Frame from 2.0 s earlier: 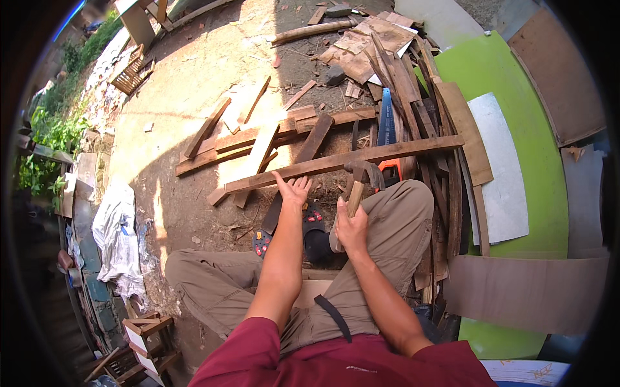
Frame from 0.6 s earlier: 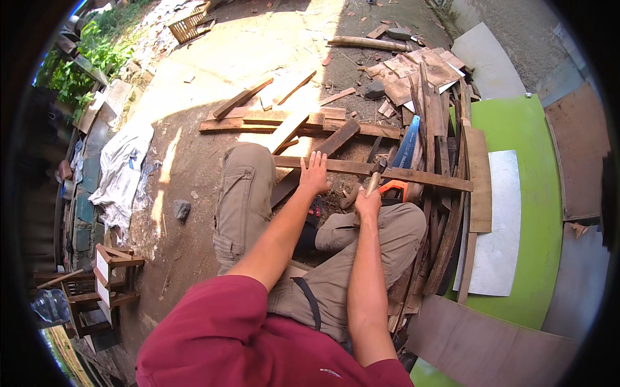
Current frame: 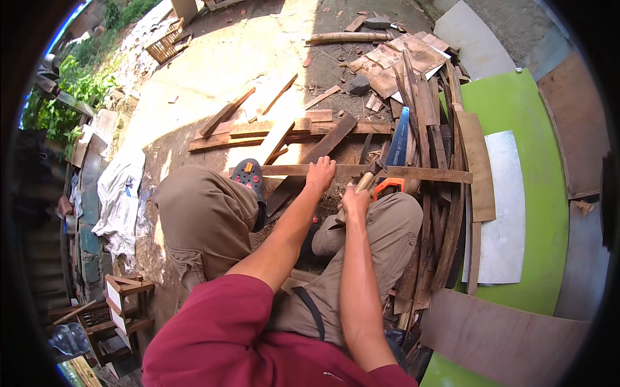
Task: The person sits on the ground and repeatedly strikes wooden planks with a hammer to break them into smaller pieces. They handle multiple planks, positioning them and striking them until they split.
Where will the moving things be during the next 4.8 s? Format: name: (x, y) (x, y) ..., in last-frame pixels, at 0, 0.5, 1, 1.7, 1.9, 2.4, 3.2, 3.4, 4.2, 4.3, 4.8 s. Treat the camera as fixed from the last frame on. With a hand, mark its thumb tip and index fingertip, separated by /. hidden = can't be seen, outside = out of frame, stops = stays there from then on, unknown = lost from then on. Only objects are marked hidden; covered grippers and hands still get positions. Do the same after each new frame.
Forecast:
claw hammer with wooden handle: (363, 186) (361, 182) (375, 192) (361, 219) (359, 219) (362, 223) (364, 219) (358, 210) (355, 223) (359, 212) (355, 223)
long brown wooden plank: (356, 171) (349, 176) (347, 183) (338, 185) (338, 182) stops
left hand: (329, 173)/(331, 164) (324, 178)/(325, 171) (328, 192)/(327, 172) (328, 196)/(328, 174) (326, 193)/(329, 174) stops
right hand: (350, 182)/(351, 193) (346, 183)/(352, 193) (362, 192)/(364, 204) (354, 219)/(361, 225) (353, 224)/(360, 228) (359, 220)/(364, 221) (357, 215)/(364, 216) (355, 215)/(364, 218) (354, 217)/(360, 217) (359, 217)/(365, 218) (354, 215)/(360, 216)

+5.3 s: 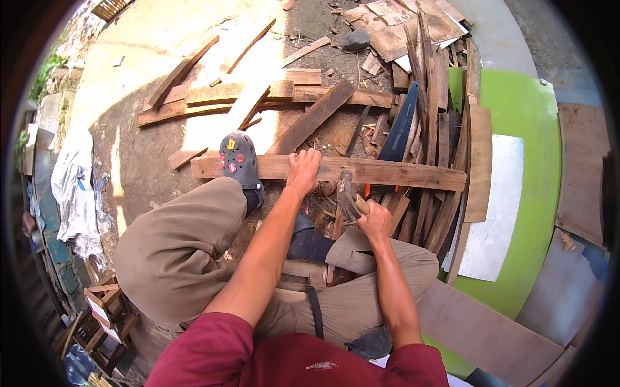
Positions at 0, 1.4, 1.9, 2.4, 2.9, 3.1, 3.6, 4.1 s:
claw hammer with wooden handle: (358, 203) (359, 200) (355, 218) (360, 200) (362, 195) (355, 223) (361, 212) (345, 212)
left hand: (313, 178)/(318, 157) (312, 174)/(318, 154) (310, 174)/(316, 154) (311, 174)/(317, 153) (311, 173)/(317, 153) (311, 173)/(316, 153) (320, 175)/(319, 152) (309, 147)/(304, 152)
right hand: (359, 209)/(366, 209) (362, 207)/(367, 205) (360, 213)/(363, 207) (370, 209)/(374, 204) (369, 204)/(375, 200) (360, 214)/(365, 208) (345, 217)/(348, 228) (336, 197)/(335, 212)

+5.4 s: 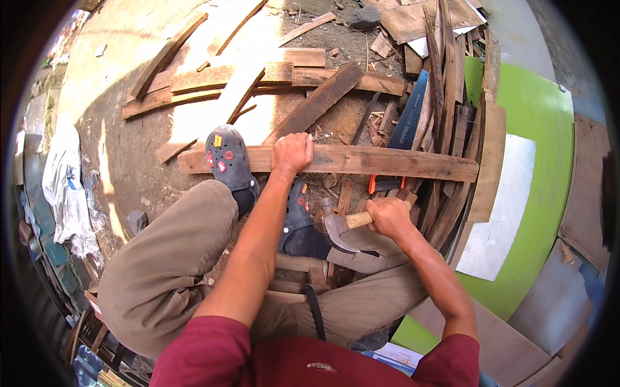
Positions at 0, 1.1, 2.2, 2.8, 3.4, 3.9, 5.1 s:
claw hammer with wooden handle: (356, 220) (365, 202) (357, 201) (362, 226) (348, 208) (343, 207) (358, 337)
left hand: (310, 139)/(305, 142) (310, 139)/(305, 143) (311, 139)/(305, 142) (311, 139)/(305, 143) (311, 139)/(305, 143) (317, 143)/(305, 147) (303, 173)/(303, 158)
right hand: (369, 216)/(373, 210) (376, 205)/(382, 198) (361, 214)/(374, 208) (354, 232)/(362, 235) (342, 214)/(341, 195) (339, 218)/(337, 197) (343, 359)/(355, 339)

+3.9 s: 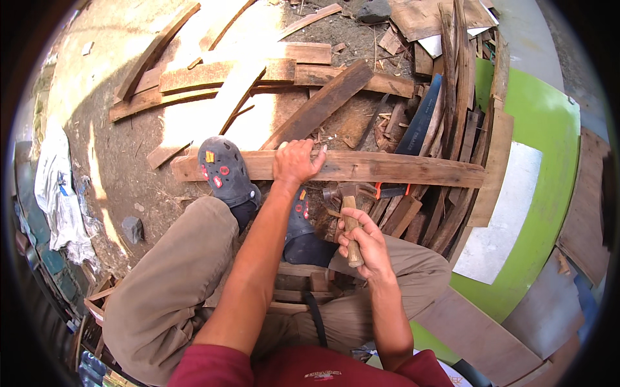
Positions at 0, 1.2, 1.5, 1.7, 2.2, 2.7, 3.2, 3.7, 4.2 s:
claw hammer with wooden handle: (351, 221) (362, 347) (357, 345) (365, 321) (364, 285) (354, 270) (359, 219) (356, 212) (363, 192)
left hand: (322, 148)/(308, 151) (305, 178)/(305, 162) (307, 185)/(305, 165) (308, 186)/(308, 166) (307, 182)/(304, 163) (304, 174)/(301, 140) (294, 165)/(300, 148) stops
right hand: (347, 233)/(344, 209) (347, 366)/(359, 348) (338, 363)/(362, 343) (348, 334)/(370, 310) (353, 293)/(355, 282) (340, 282)/(345, 268) (379, 228)/(384, 222) (381, 207)/(382, 203) (387, 188)/(391, 185)

